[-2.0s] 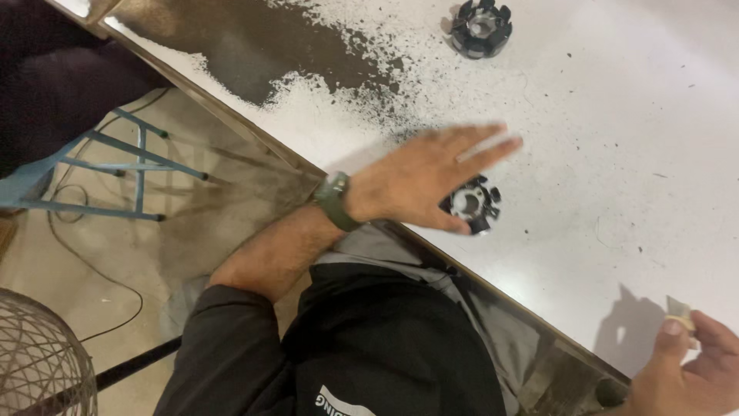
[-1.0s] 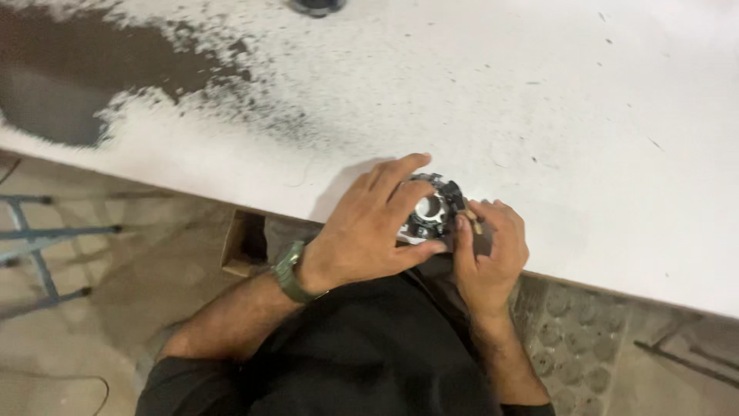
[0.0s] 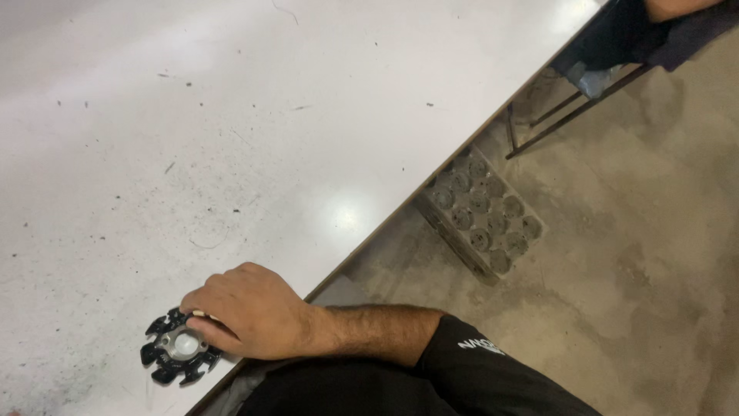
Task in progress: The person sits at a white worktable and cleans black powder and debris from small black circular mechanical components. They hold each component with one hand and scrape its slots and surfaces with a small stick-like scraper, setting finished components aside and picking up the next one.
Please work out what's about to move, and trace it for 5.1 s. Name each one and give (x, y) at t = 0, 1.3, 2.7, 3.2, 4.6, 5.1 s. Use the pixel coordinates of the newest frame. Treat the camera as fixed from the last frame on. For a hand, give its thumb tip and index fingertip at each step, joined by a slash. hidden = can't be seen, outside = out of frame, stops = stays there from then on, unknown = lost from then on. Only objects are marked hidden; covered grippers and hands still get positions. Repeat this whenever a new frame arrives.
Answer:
small blade scraper with pale handle: (199, 313) hidden (267, 299) (271, 302) (261, 302) (269, 311)
black slotted circular component: (182, 346) (168, 356) (232, 316) (235, 315) (224, 333) (236, 328)
left hand: (130, 375)/(106, 375) (181, 357)/(166, 352) (243, 309)/(227, 313) (239, 314)/(226, 315) (214, 337)/(203, 328) (225, 322)/(214, 313)
right hand: (193, 328)/(187, 312) (204, 351)/(191, 336) (261, 302)/(249, 295) (261, 302)/(249, 300) (252, 307)/(242, 297) (261, 310)/(244, 308)

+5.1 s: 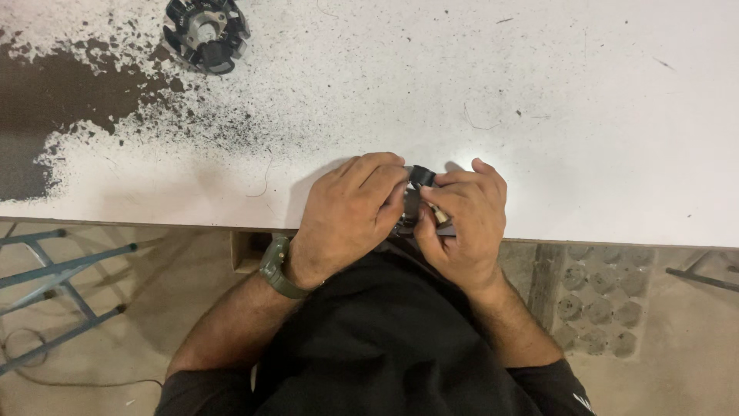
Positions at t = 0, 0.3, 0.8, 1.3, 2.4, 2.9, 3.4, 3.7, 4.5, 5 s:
black slotted circular component: (206, 32) (206, 32) (206, 32) (206, 32) (398, 194) (398, 195) (401, 194) (400, 194) (397, 200) (400, 204)
left hand: (401, 188)/(401, 174) (398, 194)/(396, 179) (384, 196)/(385, 183) (211, 132)/(163, 99) (409, 212)/(409, 182) (402, 195)/(400, 184) (404, 194)/(395, 185) (398, 194)/(394, 189) (391, 201)/(395, 190) (389, 196)/(388, 179)
right hand: (426, 204)/(427, 192) (428, 203)/(429, 194) (412, 203)/(411, 191) (683, 166)/(701, 151) (432, 205)/(441, 192) (425, 208)/(429, 196) (428, 207)/(432, 193) (427, 206)/(429, 196) (431, 193)/(434, 180) (420, 203)/(419, 193)

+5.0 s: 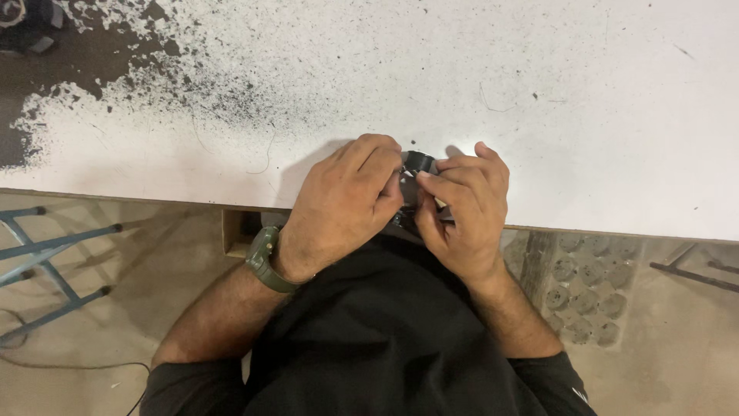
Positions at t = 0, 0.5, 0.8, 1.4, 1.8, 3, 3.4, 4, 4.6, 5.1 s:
small blade scraper with pale handle: (438, 201) (430, 194) (425, 191) (572, 162) (679, 141) (453, 179) (448, 202) (450, 199) (450, 197) (455, 190)
black slotted circular component: (406, 188) (404, 188) (403, 188) (454, 160) hidden hidden hidden hidden hidden hidden
black slotted circular component: outside outside outside outside outside (409, 182) stops
left hand: (394, 180)/(394, 162) (390, 183)/(392, 163) (388, 181)/(390, 164) (359, 183)/(360, 173) unknown
right hand: (424, 189)/(425, 178) (419, 188)/(423, 181) (414, 189)/(419, 182) (473, 165)/(471, 150) (676, 162)/(696, 144) (439, 176)/(445, 162) (434, 195)/(440, 182) (438, 193)/(442, 180) (442, 192)/(442, 181) (443, 181)/(448, 169)

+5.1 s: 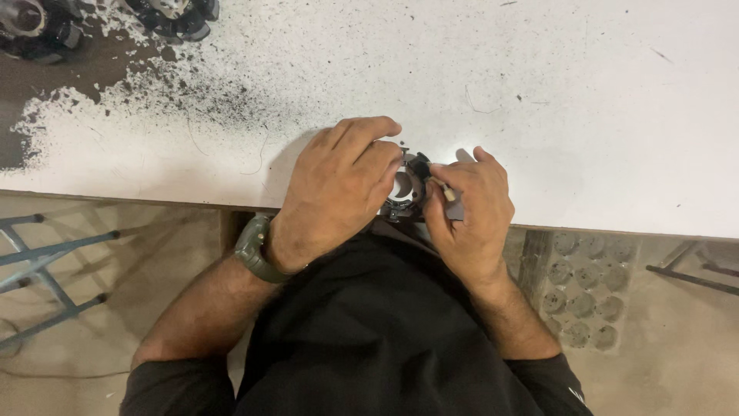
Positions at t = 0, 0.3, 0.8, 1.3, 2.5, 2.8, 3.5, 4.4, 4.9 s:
small blade scraper with pale handle: (446, 191) (445, 181) (437, 201) (442, 205) (644, 153) (495, 174) (449, 187) (444, 201) (444, 199)
black slotted circular component: (172, 8) (172, 8) (172, 8) (172, 8) (236, 43) (377, 160) (403, 178) stops
left hand: (396, 169)/(394, 158) (407, 180)/(404, 166) (400, 177)/(396, 165) (400, 185)/(397, 173) (250, 82)/outside (386, 202)/(398, 96) (406, 181)/(405, 161) (407, 183)/(399, 177) (409, 181)/(401, 173)
right hand: (434, 182)/(438, 170) (432, 177)/(436, 162) (425, 190)/(425, 182) (429, 197)/(432, 187) (636, 158)/(655, 151) (494, 178)/(505, 167) (436, 181)/(442, 168) (432, 195)/(436, 180) (432, 190)/(431, 178)

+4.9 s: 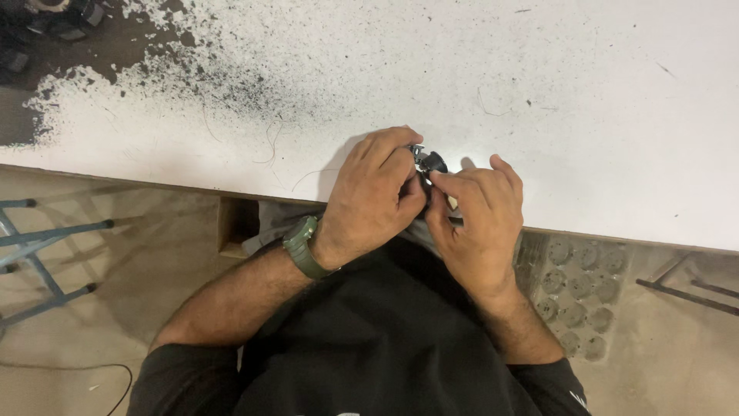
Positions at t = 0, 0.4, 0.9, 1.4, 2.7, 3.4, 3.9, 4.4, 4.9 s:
small blade scraper with pale handle: (449, 199) (450, 189) (446, 188) (446, 201) (694, 160) (463, 179) (442, 184) (441, 184) (444, 190)
black slotted circular component: (55, 8) (55, 8) (55, 8) (55, 8) outside (410, 159) (411, 160) (408, 165) (408, 166)
left hand: (415, 180)/(409, 171) (412, 173)/(414, 150) (405, 169)/(408, 149) (404, 173)/(406, 153) (146, 22)/outside (427, 196)/(403, 115) (407, 166)/(404, 154) (408, 177)/(405, 166) (405, 169)/(400, 166)
right hand: (437, 190)/(438, 178) (439, 185)/(447, 171) (434, 181)/(441, 166) (432, 188)/(436, 180) (684, 166)/(695, 165) (463, 183)/(471, 172) (430, 181)/(437, 167) (430, 177)/(432, 163) (430, 183)/(435, 169)

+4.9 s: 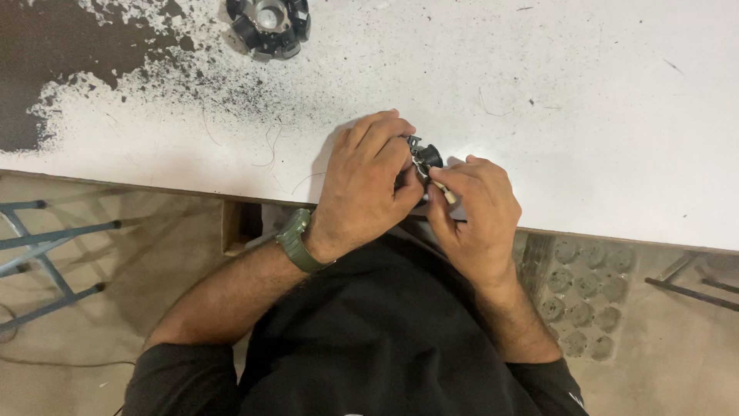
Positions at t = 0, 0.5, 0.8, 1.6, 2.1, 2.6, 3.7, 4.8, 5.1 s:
small blade scraper with pale handle: (446, 192) (456, 192) (449, 183) (439, 191) (438, 192) outside (461, 182) (454, 195) (454, 196)
black slotted circular component: (408, 169) (406, 174) (404, 174) (411, 180) (411, 181) (710, 84) outside hidden hidden
black slotted circular component: (268, 20) (268, 20) (268, 20) (268, 20) (268, 20) (275, 17) (414, 171) (418, 175) (420, 174)
left hand: (407, 170)/(402, 167) (400, 161)/(390, 131) (404, 157)/(407, 140) (399, 169)/(401, 150) (397, 177)/(401, 156) (301, 26)/outside (422, 178)/(418, 154) (416, 175)/(413, 164) (418, 171)/(416, 161)
right hand: (431, 184)/(436, 171) (445, 182)/(450, 169) (439, 176)/(446, 161) (427, 182)/(429, 170) (425, 179)/(425, 171) (716, 173)/(730, 165) (447, 175)/(456, 162) (442, 187)/(448, 176) (442, 184)/(443, 173)

